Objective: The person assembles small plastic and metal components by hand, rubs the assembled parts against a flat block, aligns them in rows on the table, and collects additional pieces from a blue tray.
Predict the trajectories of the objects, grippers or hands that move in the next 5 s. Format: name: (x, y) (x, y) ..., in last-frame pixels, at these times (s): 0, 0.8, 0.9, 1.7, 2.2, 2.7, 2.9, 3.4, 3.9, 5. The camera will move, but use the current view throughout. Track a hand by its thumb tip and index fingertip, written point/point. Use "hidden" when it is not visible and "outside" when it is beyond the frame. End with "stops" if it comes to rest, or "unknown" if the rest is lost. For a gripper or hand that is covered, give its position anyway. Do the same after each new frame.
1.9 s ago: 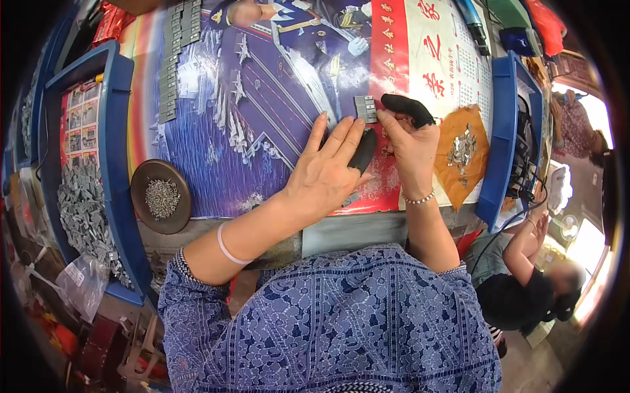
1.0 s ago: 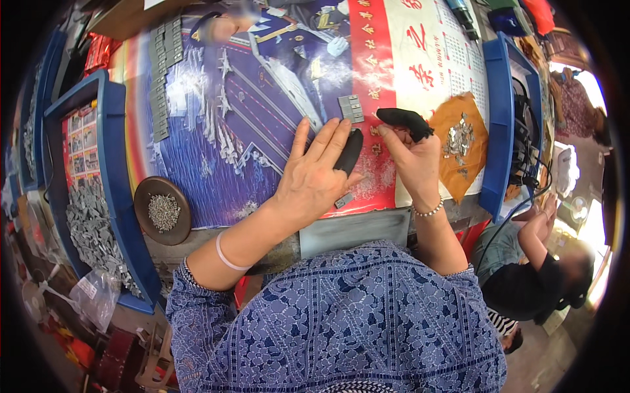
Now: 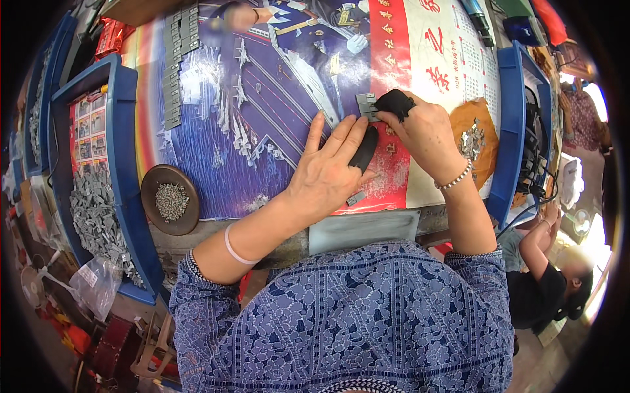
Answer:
tiny silver metal clip: hidden hidden hidden hidden hidden (420, 177) (411, 175) (405, 177) (402, 171) (395, 128)
right hand: (381, 115)/(390, 109) (432, 144)/(430, 138) (436, 146)/(434, 139) (451, 153)/(456, 141) (461, 148)/(462, 136) (426, 178)/(429, 161) (415, 182)/(416, 166) (409, 182)/(412, 169) (406, 171)/(410, 156) (395, 129)/(397, 116)

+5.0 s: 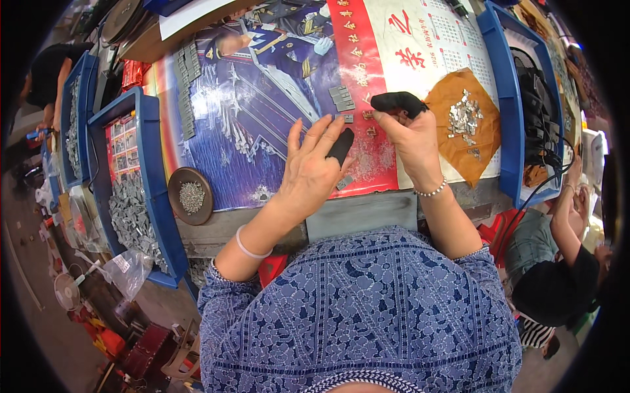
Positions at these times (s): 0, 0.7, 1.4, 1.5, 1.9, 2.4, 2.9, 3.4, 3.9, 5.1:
short row of gray plastic pieces: (342, 98) (342, 98) (342, 98) (342, 98) (342, 98) (342, 98) (341, 99) (342, 94) (259, 91) (201, 92)
small gray plastic piece: (345, 118) (358, 114) (360, 114) (359, 115) (358, 116) hidden hidden hidden hidden hidden
left hand: (345, 162)/(339, 146) (358, 173)/(347, 171) (359, 172)/(352, 169) (359, 172)/(352, 169) (358, 173)/(350, 170) (362, 166)/(350, 156) (348, 180)/(339, 152) (278, 224)/(256, 206) (276, 222)/(246, 209) (276, 222)/(263, 211)
right hand: (373, 113)/(373, 101) (365, 106)/(366, 97) (371, 109)/(371, 102) (370, 109)/(370, 102) (368, 110)/(369, 100) (381, 110)/(379, 100) (360, 114)/(348, 81) (355, 107)/(333, 77) (273, 102)/(252, 78) (212, 101)/(200, 77)

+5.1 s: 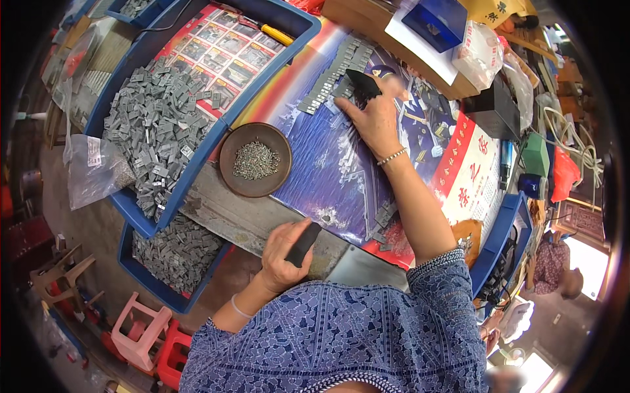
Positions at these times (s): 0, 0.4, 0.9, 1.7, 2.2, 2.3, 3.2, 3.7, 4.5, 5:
right hand: (338, 102)/(350, 77) (357, 109)/(359, 92) (349, 122)/(343, 107) (347, 118)/(342, 103) (350, 123)/(346, 107) (359, 131)/(356, 114) (382, 60)/(370, 59) (388, 55)/(370, 56) (392, 57)/(374, 57) (390, 53)/(367, 61)

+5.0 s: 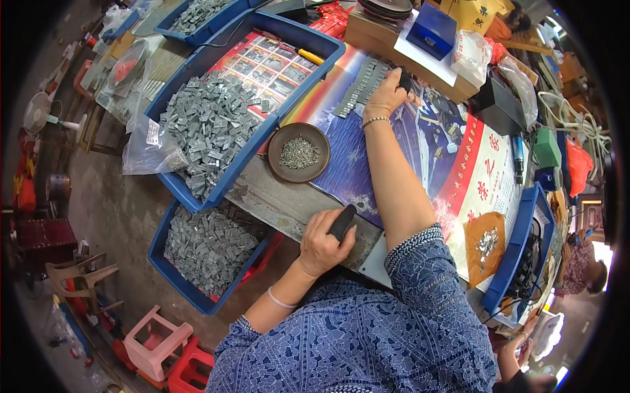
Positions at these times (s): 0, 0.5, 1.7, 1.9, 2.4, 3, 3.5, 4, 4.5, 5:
small gray plastic piece: hidden hidden (413, 193) (419, 187) (427, 179) (425, 183) (421, 182) (420, 184) (423, 186) hidden
left hand: (350, 227)/(346, 212) (342, 224)/(343, 208) (408, 186)/(416, 169) (407, 172)/(412, 156) (412, 172)/(416, 158) (413, 181)/(429, 166) (418, 181)/(423, 173) (416, 182)/(434, 170) (418, 184)/(426, 176) (412, 184)/(434, 175)
right hand: (403, 68)/(385, 78) (473, 136)/(467, 127) (434, 204)/(434, 196) (418, 191)/(426, 194) (426, 187)/(430, 175) (439, 199)/(439, 190) (414, 212)/(416, 202) (430, 207)/(431, 196) (423, 213)/(429, 198) (423, 205)/(428, 193)

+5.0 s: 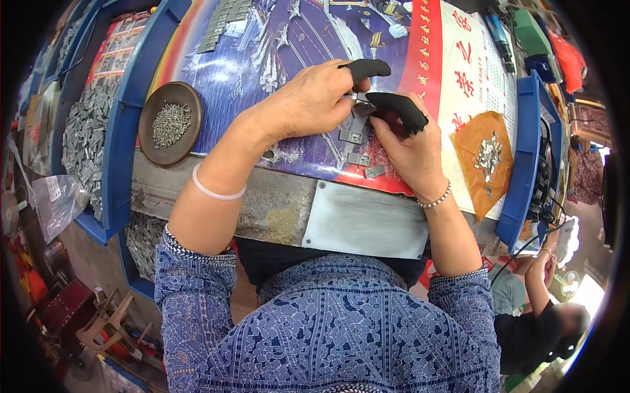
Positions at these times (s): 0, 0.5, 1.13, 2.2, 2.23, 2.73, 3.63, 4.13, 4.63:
small gray plastic piece: hidden hidden (384, 100) (370, 90) (370, 90) (370, 91) stops
small gray plastic piece: (362, 109) (365, 103) (368, 97) (368, 99) (368, 98) (369, 100) stops
small gray plastic piece: (350, 137) (350, 137) (350, 137) (365, 134) (365, 136) (372, 105) (369, 113) stops
small gray plastic piece: (358, 159) (358, 159) (358, 159) (358, 159) (358, 159) (358, 159) (355, 152) (367, 146) (367, 128)
left hand: (347, 97)/(377, 74) (347, 103)/(384, 74) (358, 104)/(385, 70) (361, 95)/(366, 78) (361, 96)/(367, 79) (358, 102)/(385, 75) (360, 111)/(384, 78) stops
right hand: (376, 122)/(377, 102) (378, 117)/(377, 93) (382, 112)/(384, 91) (375, 143)/(378, 121) (374, 144)/(377, 122) (377, 121)/(379, 98) (369, 165)/(364, 144) (384, 154)/(387, 136) (371, 142)/(374, 122)

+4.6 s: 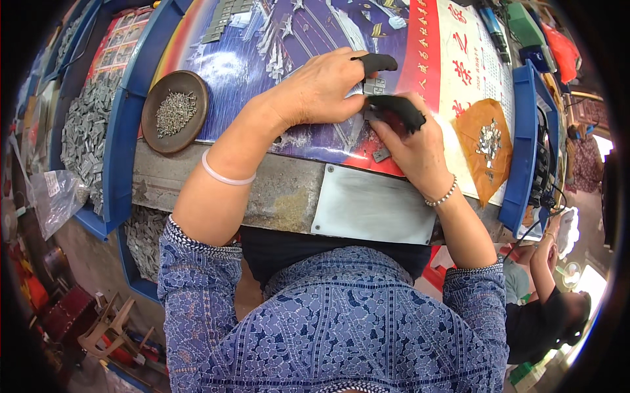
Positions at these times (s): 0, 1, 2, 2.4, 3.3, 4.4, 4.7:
small gray plastic piece: (375, 83) (373, 80) (373, 80) (373, 80) (377, 82) (392, 109) (396, 116)
small gray plastic piece: (374, 89) (373, 90) (373, 90) (373, 90) (373, 97) (392, 128) (394, 129)
small gray plastic piece: (373, 100) (373, 100) (373, 100) (373, 100) (372, 107) (393, 139) (394, 141)
small gray plastic piece: (371, 114) (372, 109) (372, 109) (372, 109) (372, 118) (393, 149) (393, 152)
small gray plastic piece: (381, 154) (383, 154) (397, 160) hidden hidden hidden hidden
left hand: (363, 96)/(390, 66) (365, 98)/(386, 57) (310, 201)/(311, 170) (317, 210)/(318, 178) (361, 131)/(363, 90) (384, 155)/(392, 102) (381, 156)/(399, 100)
right hand: (375, 128)/(377, 108) (389, 159)/(383, 134) (416, 167)/(398, 149) (409, 166)/(397, 156) (388, 92)/(380, 71) (409, 132)/(404, 111) (466, 145)/(472, 125)

